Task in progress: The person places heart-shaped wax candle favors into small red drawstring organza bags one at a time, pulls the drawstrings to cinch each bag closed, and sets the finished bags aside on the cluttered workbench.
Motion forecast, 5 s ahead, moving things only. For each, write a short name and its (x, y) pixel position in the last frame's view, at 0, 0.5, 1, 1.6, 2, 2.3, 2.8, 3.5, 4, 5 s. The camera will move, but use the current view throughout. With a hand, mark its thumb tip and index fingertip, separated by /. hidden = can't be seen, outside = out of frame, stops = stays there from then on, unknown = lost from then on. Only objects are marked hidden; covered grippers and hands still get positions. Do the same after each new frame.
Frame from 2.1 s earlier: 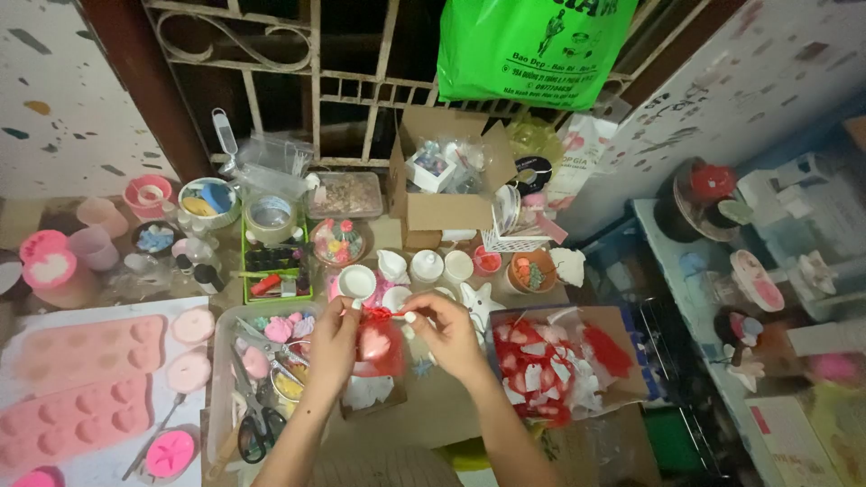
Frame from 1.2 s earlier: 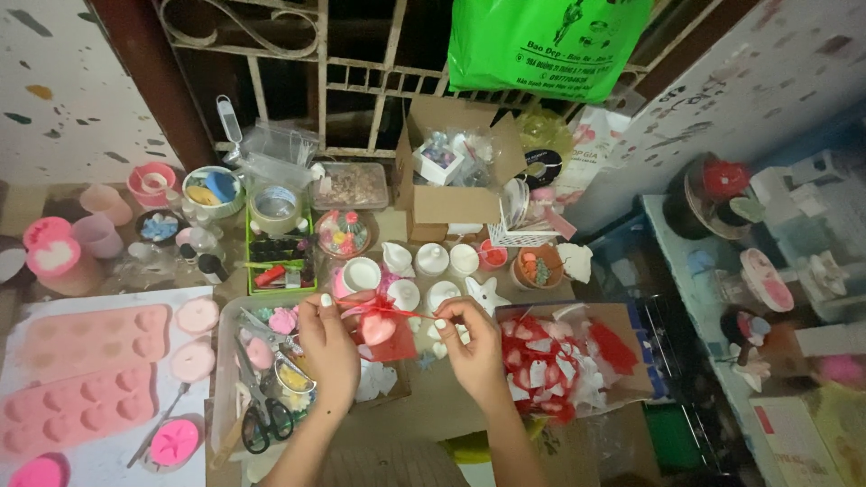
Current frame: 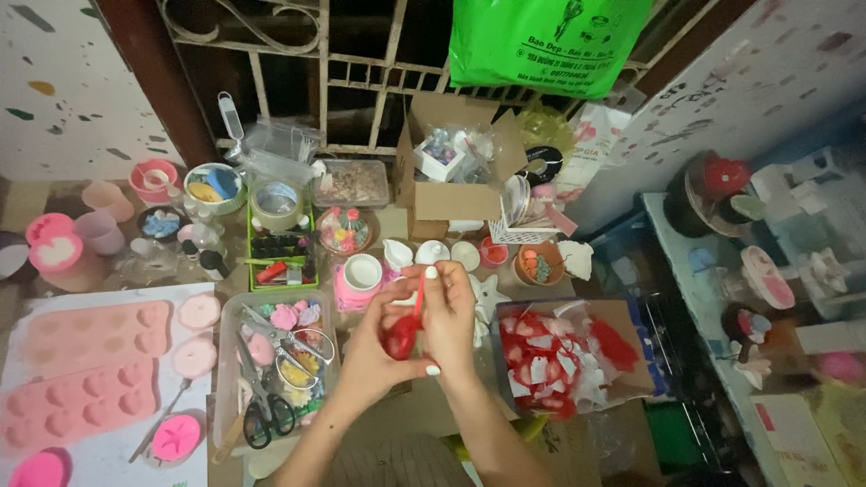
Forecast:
red organza bag with a wax heart: (402, 335) (399, 318) (365, 356) (339, 358) (316, 350) (302, 357) (325, 348) (373, 354) (386, 357) (426, 362)
white paper gift tag: hidden hidden hidden hidden hidden (361, 339) (388, 337) (409, 339) (421, 343) (453, 350)
left hand: (434, 367)/(408, 298) (397, 325)/(406, 301) (364, 320)/(366, 317) (354, 339)/(333, 335) (324, 327)/(310, 323) (302, 331)/(308, 322) (326, 323)/(328, 320) (384, 325)/(384, 318) (399, 332)/(398, 318) (433, 329)/(432, 320)
right hand: (432, 271)/(424, 271) (432, 285)/(436, 279) (373, 331)/(378, 319) (365, 338)/(364, 330) (359, 347)/(366, 341) (356, 350)/(371, 325) (397, 344)/(398, 338) (424, 344)/(429, 331) (435, 344)/(438, 334) (456, 334)/(463, 326)

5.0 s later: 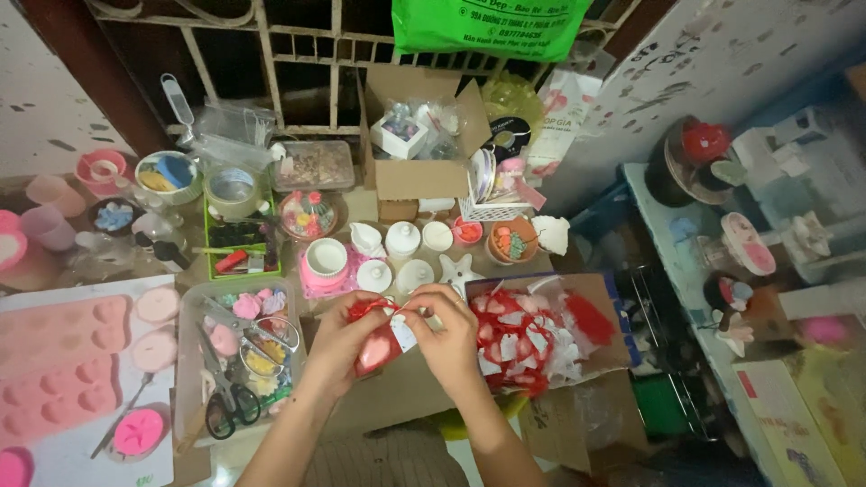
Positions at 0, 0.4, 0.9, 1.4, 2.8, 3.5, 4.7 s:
red organza bag with a wax heart: (375, 345) (410, 349) (432, 369) (455, 364) (475, 360) (478, 358) (479, 349)
white paper gift tag: (403, 331) (432, 326) (454, 360) (455, 356) (485, 363) (478, 355) (479, 345)
left hand: (383, 311)/(384, 302) (403, 337)/(407, 301) (419, 339)/(429, 323) (452, 348)/(445, 318) (468, 348)/(449, 331) (458, 328)/(457, 316) (452, 323)/(451, 323)
right hand: (404, 314)/(411, 306) (444, 307)/(445, 300) (455, 332)/(455, 327) (493, 319)/(496, 320) (476, 339)/(470, 330) (472, 328)/(466, 327) (476, 326)/(472, 315)

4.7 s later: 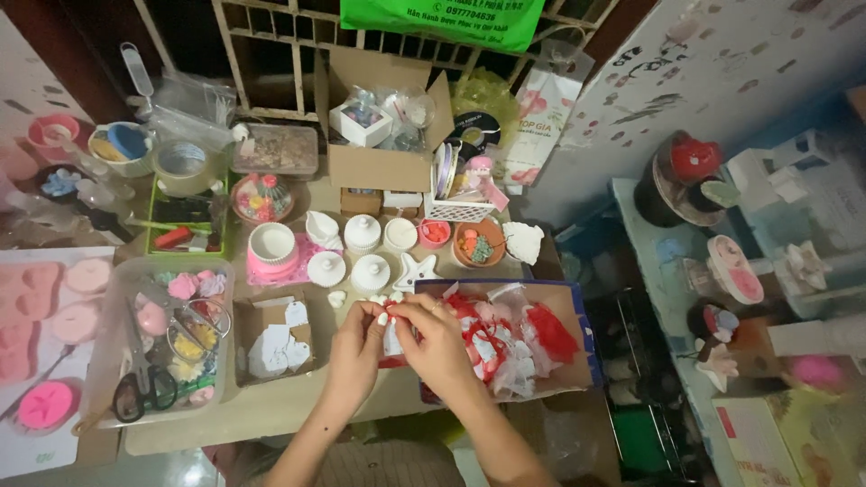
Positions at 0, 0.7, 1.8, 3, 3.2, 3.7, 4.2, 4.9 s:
red organza bag with a wax heart: (392, 344) (391, 341) (375, 343) (405, 360) (442, 355) (446, 373) stops
white paper gift tag: (392, 340) (393, 337) (385, 343) (411, 366) (445, 352) (449, 371) stops
red organza drawstring bag: hidden hidden hidden hidden hidden (542, 318) (401, 322) (280, 318)
left hand: (381, 317)/(382, 318) (378, 318)/(380, 315) (343, 310)/(351, 312) (375, 305)/(379, 310) (400, 323)/(395, 315) (367, 334)/(368, 324) (394, 341)/(393, 311) (272, 323)/(275, 318)
right hand: (399, 320)/(394, 308) (398, 318)/(394, 312) (414, 329)/(413, 325) (396, 377)/(418, 342) (437, 360)/(444, 344) (535, 331)/(538, 332) (415, 336)/(420, 322) (386, 315)/(399, 296)

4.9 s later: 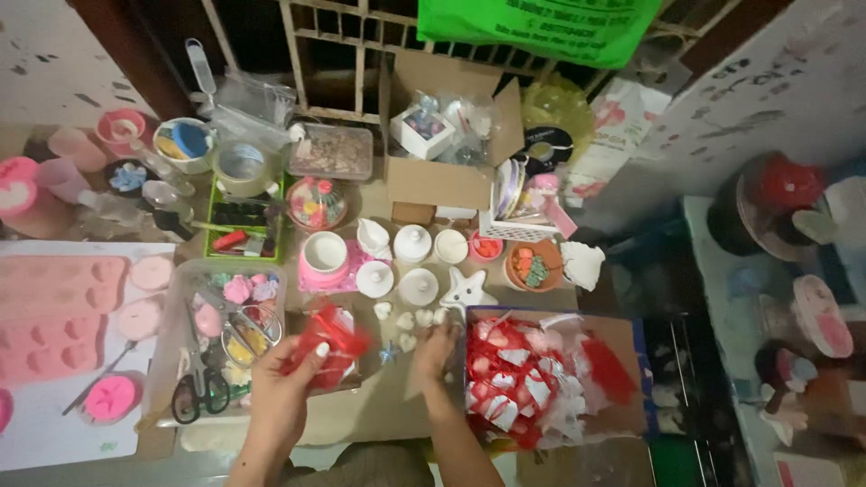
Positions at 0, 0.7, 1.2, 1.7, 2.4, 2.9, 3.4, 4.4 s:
red organza drawstring bag: (329, 345) (331, 351) (369, 354) (418, 371) (433, 369) (438, 384) (427, 386) (430, 395)
white wax heart: hidden (421, 320) (399, 341) (428, 361) (434, 375) (440, 403) (420, 408) (421, 413)
left hand: (321, 351)/(323, 343) (323, 362)/(323, 351) (364, 357)/(363, 345) (399, 366)/(416, 347) (404, 362)/(431, 343) (411, 357)/(424, 355) (396, 361)/(399, 348) (392, 361)/(399, 351)
right hand: (427, 330)/(442, 311) (418, 325)/(429, 321) (399, 362)/(405, 333) (452, 350)/(445, 338) (455, 362)/(456, 348) (450, 359)/(446, 342) (475, 361)/(464, 350) (482, 372)/(475, 361)

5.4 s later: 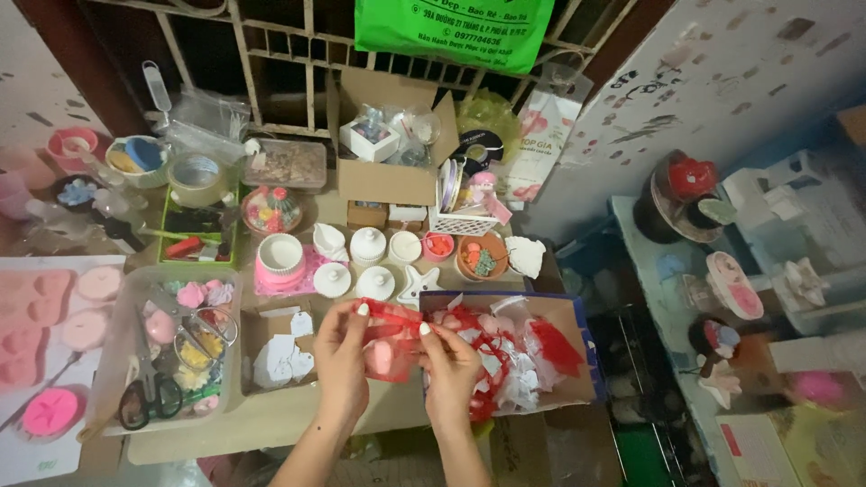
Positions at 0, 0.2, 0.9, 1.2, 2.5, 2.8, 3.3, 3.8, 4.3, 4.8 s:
red organza drawstring bag: (387, 342) (388, 340) (383, 345) (391, 350) (408, 357) (399, 345) (404, 343) (399, 341) (390, 336) (389, 340)
white wax heart: (379, 356) (380, 355) (377, 354) (389, 358) (405, 366) (397, 356) (401, 352) (395, 349) (385, 344) (382, 347)
left hand: (360, 311)/(366, 304) (354, 309)/(357, 305) (336, 314)/(345, 313) (360, 316)/(362, 311) (409, 338)/(413, 332) (391, 330)/(389, 304) (400, 321)/(402, 323) (389, 313)/(398, 316) (380, 311)/(386, 316) (375, 311)/(384, 311)
right hand: (428, 331)/(423, 325) (436, 330)/(432, 322) (469, 325)/(463, 316) (421, 306)/(419, 296) (414, 298)/(411, 296) (422, 321)/(417, 320) (413, 323)/(410, 323) (417, 317)/(413, 311) (401, 327)/(401, 318) (402, 341)/(399, 326)

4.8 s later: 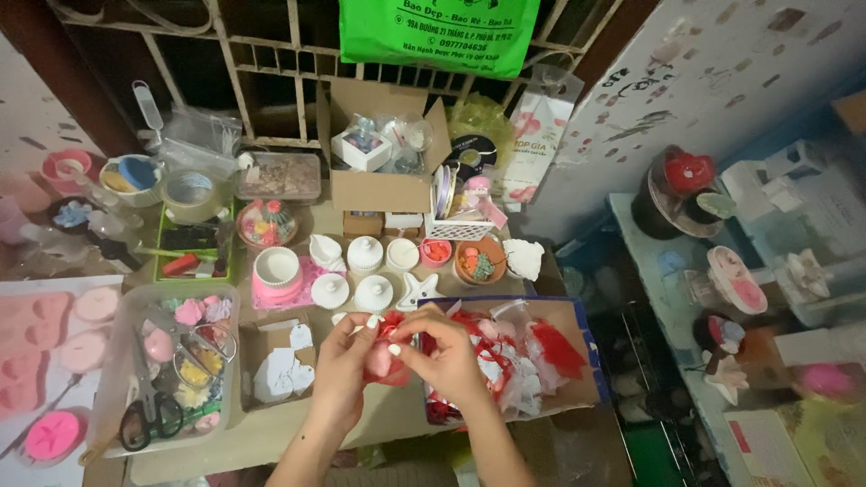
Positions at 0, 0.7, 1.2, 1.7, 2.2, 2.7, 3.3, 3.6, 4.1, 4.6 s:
red organza drawstring bag: (386, 353) (374, 348) (387, 338) (415, 337) (382, 371) (332, 386) (189, 399) (166, 397) (165, 405) (171, 416)
white wax heart: (379, 360) (364, 357) (381, 343) (380, 365) (379, 388) (333, 400) (194, 409) (171, 407) (170, 416) (181, 425)
left hand: (370, 323)/(379, 323) (327, 316)/(339, 316) (316, 314)/(330, 315) (412, 362)/(414, 312) (394, 363)/(395, 329) (342, 344)/(350, 347) (179, 356)/(186, 355) (154, 355)/(171, 351) (148, 363)/(163, 360) (158, 375)/(170, 373)
right hand: (398, 353)/(394, 339) (446, 339)/(446, 337) (450, 334)/(450, 331) (434, 318)/(434, 316) (435, 320)/(430, 311) (350, 346)/(348, 336) (276, 368)/(273, 352) (284, 369)/(275, 350) (301, 333)/(302, 329) (310, 374)/(301, 372)

